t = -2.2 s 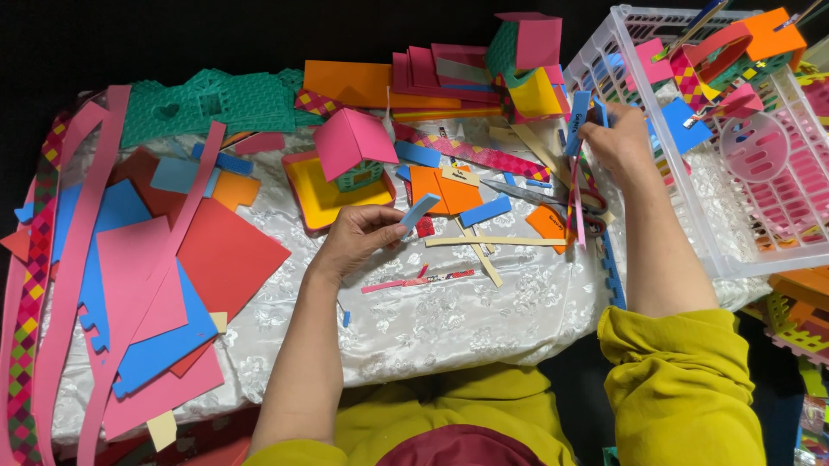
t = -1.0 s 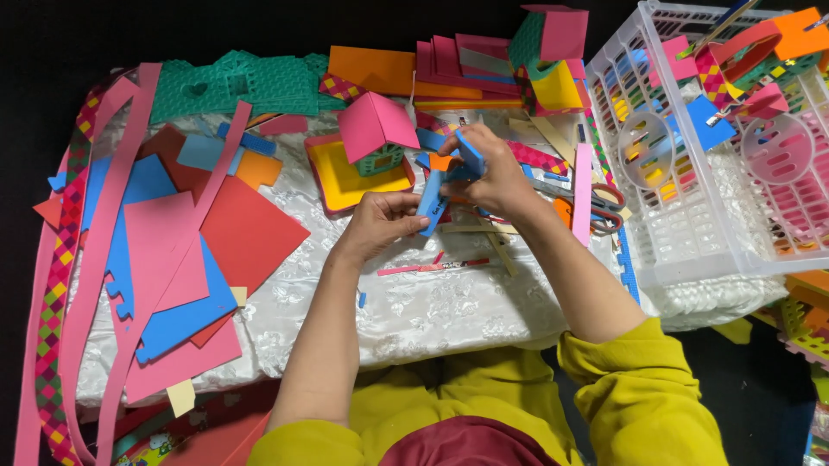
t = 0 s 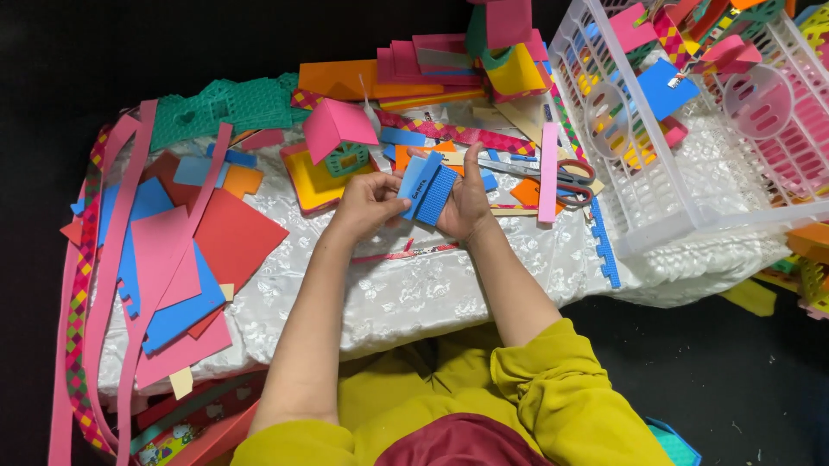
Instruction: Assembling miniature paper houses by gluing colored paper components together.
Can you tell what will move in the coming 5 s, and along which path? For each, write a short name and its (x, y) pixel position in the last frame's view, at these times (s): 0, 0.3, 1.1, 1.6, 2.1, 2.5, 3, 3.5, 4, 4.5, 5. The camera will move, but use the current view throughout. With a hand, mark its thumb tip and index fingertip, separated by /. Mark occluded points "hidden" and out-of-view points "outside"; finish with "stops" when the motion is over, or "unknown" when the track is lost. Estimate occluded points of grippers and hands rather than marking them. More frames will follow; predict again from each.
light blue foam strip: (411, 180) (415, 185) (434, 129) (489, 153) stops
blue notched foam piece with name label: (431, 190) (438, 192) (428, 201) (435, 189) (428, 185) (428, 189) (405, 174) (415, 169) (415, 168) (412, 167) (424, 154)
left hand: (408, 206)/(407, 191) (413, 209)/(407, 188) (427, 158)/(427, 131) (407, 206)/(399, 191) (414, 207)/(410, 189) (416, 207)/(411, 189) (397, 196)/(387, 180) (400, 196)/(393, 180) (403, 199)/(397, 182) (401, 200)/(396, 183) (396, 195)/(393, 181)
right hand: (489, 142)/(409, 147) (484, 141)/(412, 146) (446, 162)/(410, 148) (443, 161)/(413, 139) (468, 144)/(411, 137) (455, 150)/(418, 140) (418, 195)/(418, 143) (420, 168)/(425, 154) (429, 158)/(425, 153) (410, 179)/(414, 156) (416, 169)/(428, 140)

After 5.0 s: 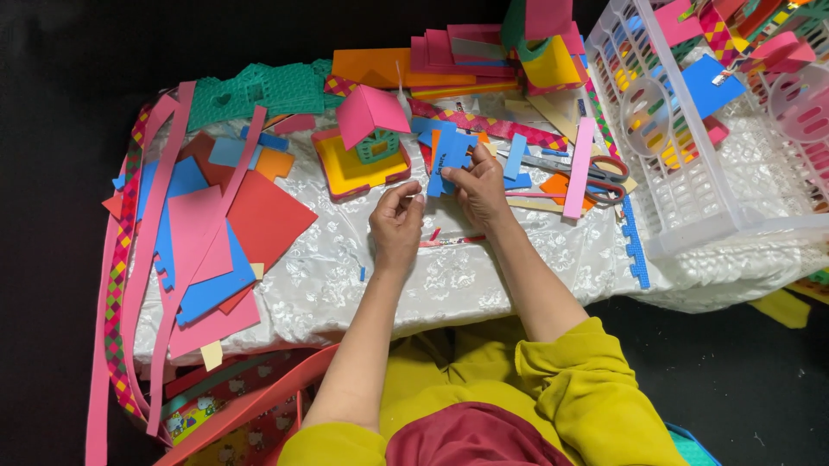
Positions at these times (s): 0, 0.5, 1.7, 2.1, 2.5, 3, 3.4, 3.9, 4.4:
light blue foam strip: (514, 155) (514, 155) (433, 185) (440, 178) (434, 178) (438, 185) (431, 196) (395, 191) (401, 192)
blue notched foam piece with name label: (451, 157) (572, 118) (584, 144) stops
dark blue foam strip: (516, 181) (516, 181) hidden hidden hidden hidden hidden (497, 186) (488, 179)
left hand: (421, 198)/(419, 184) (429, 203)/(426, 188) (432, 192)/(427, 171) (428, 191)/(425, 175) (427, 192)/(419, 176) (428, 199)/(429, 184) (420, 207)/(416, 198) (388, 205)/(372, 173) (395, 203)/(380, 179)
right hand: (442, 172)/(455, 143) (571, 135)/(577, 100) (449, 188)/(437, 182) (455, 179)/(442, 166) (445, 191)/(436, 168) (440, 194)/(434, 170) (439, 204)/(431, 181) (514, 191)/(499, 177) (497, 186)/(487, 166)

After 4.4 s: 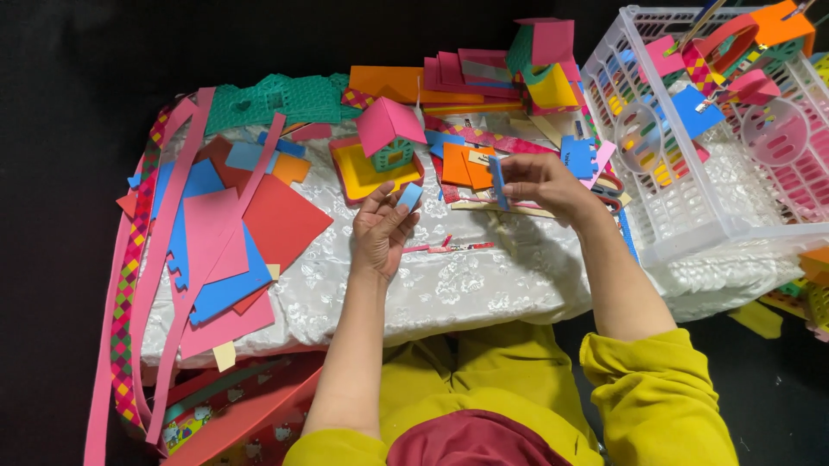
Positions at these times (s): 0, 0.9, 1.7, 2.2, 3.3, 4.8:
light blue foam strip: (409, 197) (414, 196) (412, 196) (413, 197) (363, 191) (351, 200)
dark blue foam strip: (497, 183) (460, 180) (470, 196) (454, 194) (397, 169) (390, 178)
left hand: (404, 207)/(390, 184) (411, 205)/(397, 185) (412, 206)/(397, 185) (414, 207)/(400, 185) (375, 199)/(357, 191) (346, 215)/(348, 198)
right hand: (501, 192)/(492, 173) (459, 184)/(471, 142) (468, 220)/(463, 175) (460, 206)/(451, 182) (392, 180)/(407, 161) (386, 186)/(401, 170)

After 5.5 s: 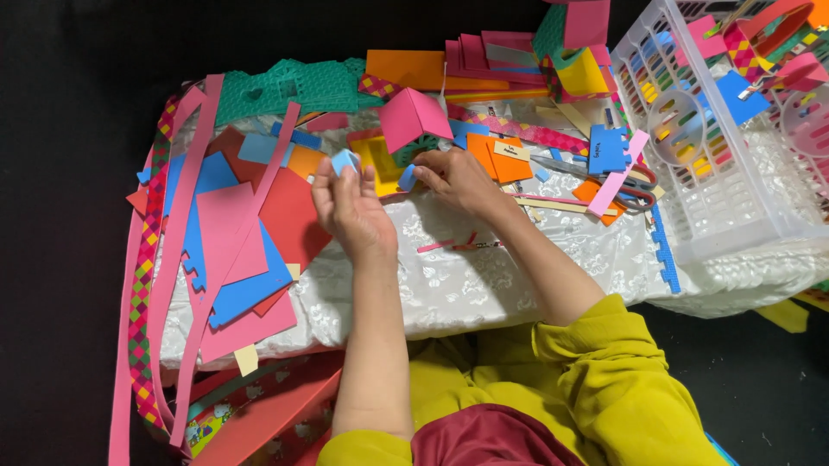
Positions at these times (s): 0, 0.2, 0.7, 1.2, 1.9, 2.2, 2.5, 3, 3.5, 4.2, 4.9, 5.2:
light blue foam strip: (345, 162) (329, 118) (343, 141) (312, 118) stops
dark blue foam strip: (408, 177) (405, 176) (403, 178) (405, 196) (409, 183) (400, 171) (373, 164) (308, 141) (307, 144) (317, 145) (360, 151) (369, 153)
white glue bottle: (442, 105) (442, 105) (442, 105) (442, 105) (442, 105) (442, 105) (442, 105) (442, 105) (442, 92) (424, 82) (404, 77) (403, 82)
left hand: (345, 168)/(327, 161) (342, 119)/(303, 114) (364, 157)/(343, 137) (392, 181)/(389, 166) (406, 194)/(402, 161) (399, 191)/(394, 164) (374, 175)/(369, 162) (289, 145)/(290, 123) (286, 147)/(291, 132) (296, 147)/(298, 138) (337, 150)/(342, 144) (343, 151)/(349, 145)
right hand: (416, 172)/(415, 167) (414, 171)/(414, 165) (413, 170)/(408, 163) (421, 182)/(416, 170) (405, 199)/(403, 169) (398, 183)/(394, 135) (376, 180)/(374, 123) (452, 126)/(447, 93) (440, 106)/(437, 88) (418, 89)/(421, 55) (396, 84)/(398, 41) (395, 88)/(395, 50)

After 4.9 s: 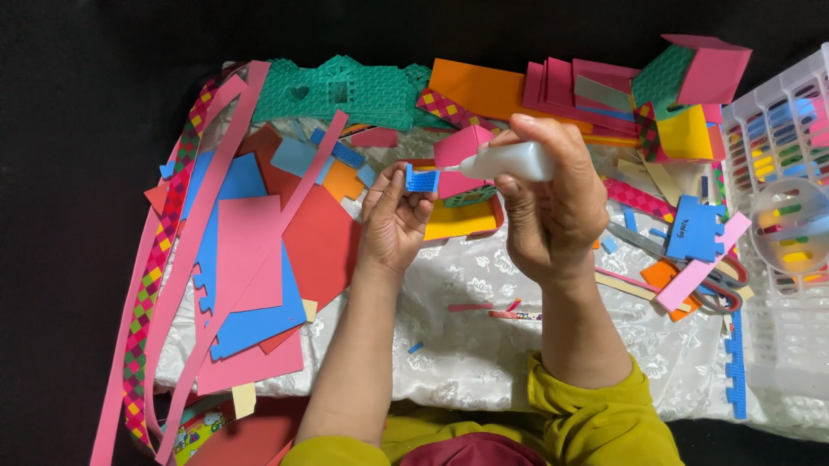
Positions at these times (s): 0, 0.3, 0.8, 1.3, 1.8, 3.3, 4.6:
dark blue foam strip: (421, 180) (430, 184) (431, 187) (433, 188) (434, 189) stops
white glue bottle: (512, 162) (507, 166) (504, 171) (503, 172) (500, 173) (503, 175) (505, 180)
left hand: (395, 176)/(402, 168) (402, 178)/(410, 170) (404, 180)/(411, 172) (407, 182)/(413, 174) (407, 182)/(414, 174) (412, 186)/(420, 178) (410, 187)/(419, 179)
right hand: (500, 175)/(515, 116) (497, 178)/(508, 126) (495, 183)/(503, 138) (495, 186)/(502, 140) (492, 189)/(496, 145) (498, 193)/(502, 147) (498, 197)/(498, 159)

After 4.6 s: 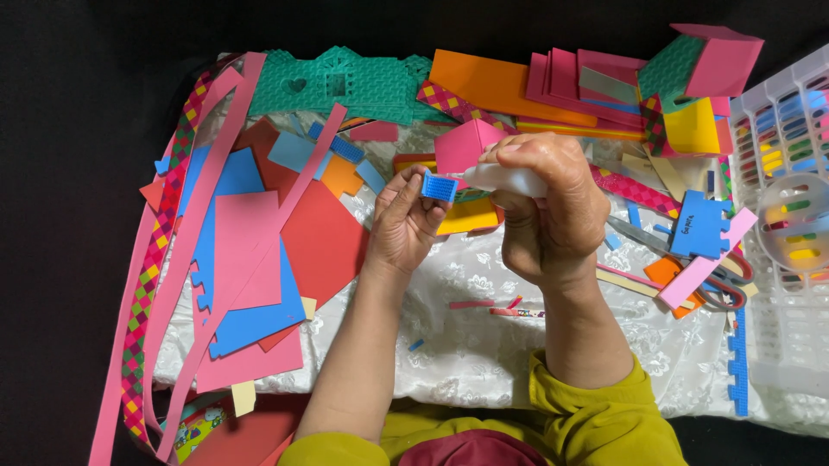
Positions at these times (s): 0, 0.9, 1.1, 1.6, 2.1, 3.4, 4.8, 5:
dark blue foam strip: (438, 188) (433, 181) (435, 182) (428, 181) (412, 177) (412, 179) (410, 178) (404, 173)
white glue bottle: (510, 180) (506, 185) (499, 186) (512, 184) (515, 184) (520, 184) (645, 98) (646, 76)
left hand: (412, 179)/(421, 170) (406, 176)/(415, 169) (407, 176)/(416, 169) (401, 176)/(410, 169) (386, 173)/(395, 164) (388, 175)/(397, 165) (386, 175)/(395, 164) (380, 171)/(389, 160)
right hand: (503, 195)/(504, 155) (498, 202)/(497, 158) (490, 203)/(488, 161) (511, 205)/(507, 161) (512, 202)/(509, 157) (515, 201)/(514, 160) (641, 108)/(694, 95) (651, 95)/(690, 84)

